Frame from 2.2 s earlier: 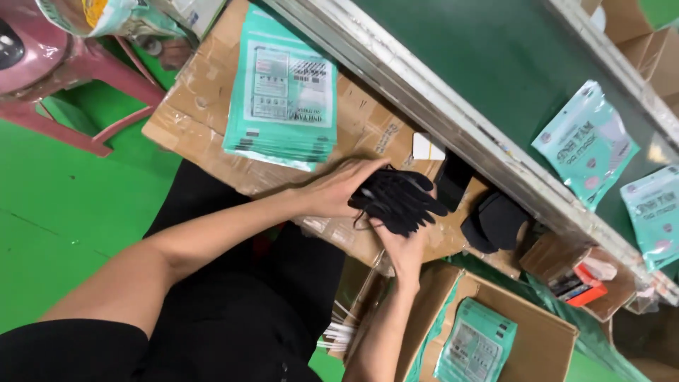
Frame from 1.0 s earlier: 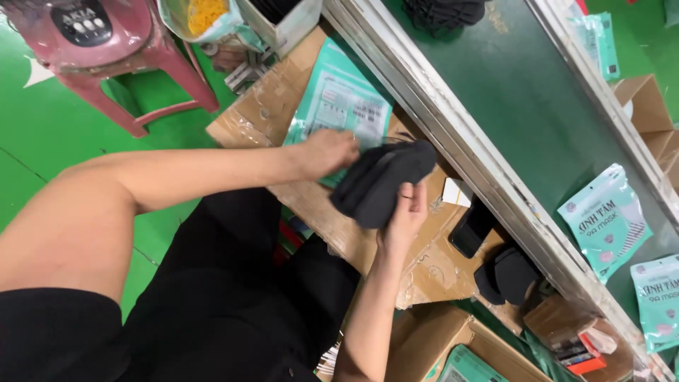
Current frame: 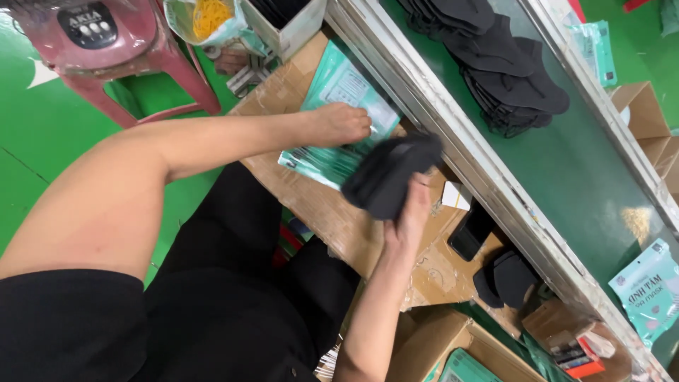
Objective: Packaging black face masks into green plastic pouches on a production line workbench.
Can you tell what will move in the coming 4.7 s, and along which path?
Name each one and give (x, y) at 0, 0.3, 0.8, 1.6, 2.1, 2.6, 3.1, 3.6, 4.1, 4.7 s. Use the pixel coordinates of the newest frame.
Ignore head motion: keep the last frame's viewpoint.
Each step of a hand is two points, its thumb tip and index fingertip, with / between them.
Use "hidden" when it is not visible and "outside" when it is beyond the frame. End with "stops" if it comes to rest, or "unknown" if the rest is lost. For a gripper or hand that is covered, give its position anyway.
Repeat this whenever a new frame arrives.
stack of black face masks: (390, 173) (377, 195) (398, 228) (453, 192) (435, 231) (412, 278) (429, 277) hidden hidden hidden
green plastic pouch: (345, 111) (368, 130) (455, 164) (454, 175) (434, 231) (443, 278) (466, 276) outside stops
stack of black face masks: (517, 95) (517, 95) (517, 95) (517, 95) (517, 95) (517, 95) (517, 95) (502, 141) (431, 233) (447, 226)
green plastic pouch: hidden hidden (376, 110) (376, 110) (376, 110) (376, 110) (376, 110) (376, 110) (376, 110) (364, 101)
left hand: (354, 138)/(355, 135) (374, 174)/(375, 163) (389, 193)/(387, 160) (393, 297)/(384, 287) (450, 255)/(454, 248) (431, 230)/(416, 225) (458, 251)/(458, 239) (506, 158)/(519, 154) (393, 254)/(432, 189) (363, 146)/(368, 141)
right hand: (413, 180)/(412, 170) (394, 191)/(401, 182) (423, 219)/(441, 213) (442, 242)/(451, 230) (450, 265)/(467, 267) (497, 287)/(491, 287) (478, 273)/(485, 270) (513, 260)/(564, 254) (410, 248)/(465, 230) (453, 236)/(453, 226)

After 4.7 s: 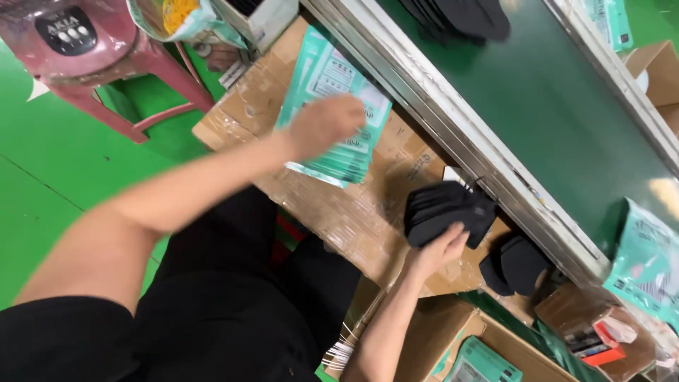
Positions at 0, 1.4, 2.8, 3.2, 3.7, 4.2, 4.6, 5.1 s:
stack of black face masks: (448, 214) (445, 191) (409, 257) hidden hidden hidden hidden hidden
green plastic pouch: (345, 90) (434, 176) (443, 255) outside stops
stack of black face masks: (462, 16) (462, 16) (462, 16) (462, 16) (532, 202) (441, 239) (455, 241) (413, 249)
green plastic pouch: hidden hidden (420, 164) (420, 164) (420, 164) (420, 164) (433, 142) (429, 170)
left hand: (354, 137)/(358, 131) (403, 215)/(406, 199) (437, 223)/(435, 205) (465, 49)/(489, 35) (505, 178)/(528, 171) (412, 252)/(445, 191) (401, 187)/(424, 173) (387, 212)/(399, 208)
right hand: (456, 224)/(455, 213) (408, 231)/(409, 223) (462, 249)/(475, 245) (543, 258)/(574, 251) (495, 254)/(550, 251) (411, 247)/(487, 235) (449, 257)/(458, 255) (436, 254)/(440, 244)

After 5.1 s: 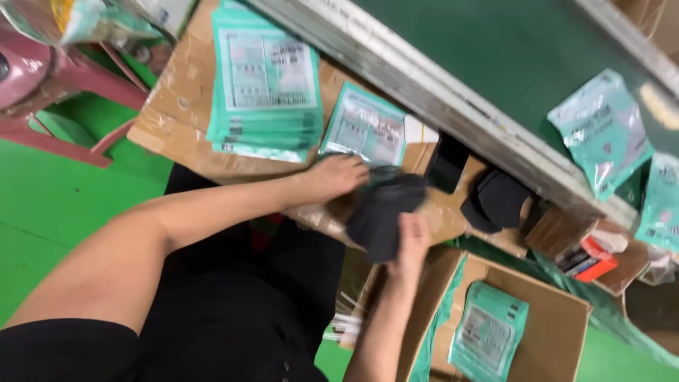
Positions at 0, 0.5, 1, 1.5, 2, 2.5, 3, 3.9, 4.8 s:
stack of black face masks: (384, 214) (365, 221) (386, 189) (409, 146) (385, 189) (352, 251) (371, 228) hidden hidden
green plastic pouch: (366, 129) (374, 169) (365, 150) (396, 148) (363, 223) (353, 255) (395, 233) (562, 152) (562, 152)
stack of black face masks: hidden (437, 14) (437, 14) (437, 14) (437, 14) (437, 14) (437, 14) (407, 219) (382, 200)
left hand: (352, 183)/(363, 176) (372, 192)/(370, 188) (368, 193)/(365, 167) (383, 239)/(389, 232) (390, 221)/(388, 206) (364, 191)/(355, 185) (410, 176)/(411, 145) (367, 225)/(399, 153) (366, 209)/(383, 159)
right hand: (409, 214)/(412, 203) (383, 210)/(394, 210) (403, 200)/(424, 194) (404, 197)/(400, 192) (406, 223)/(421, 213) (449, 224)/(446, 230) (458, 207)/(471, 209) (397, 221)/(431, 186) (371, 208)/(385, 195)

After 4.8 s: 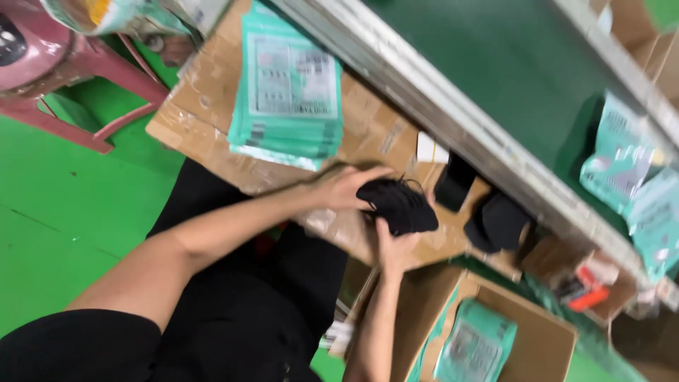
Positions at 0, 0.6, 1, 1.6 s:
stack of black face masks: (398, 205) (401, 169) (339, 140) (331, 175)
green plastic pouch: (291, 80) (282, 83) (273, 74) (294, 104)
left hand: (377, 212)/(398, 165) (301, 129)/(306, 123) (307, 134)/(311, 121) (329, 140)/(328, 132)
right hand: (383, 212)/(398, 200) (418, 182)/(424, 177) (366, 139)/(368, 126) (354, 166)/(367, 168)

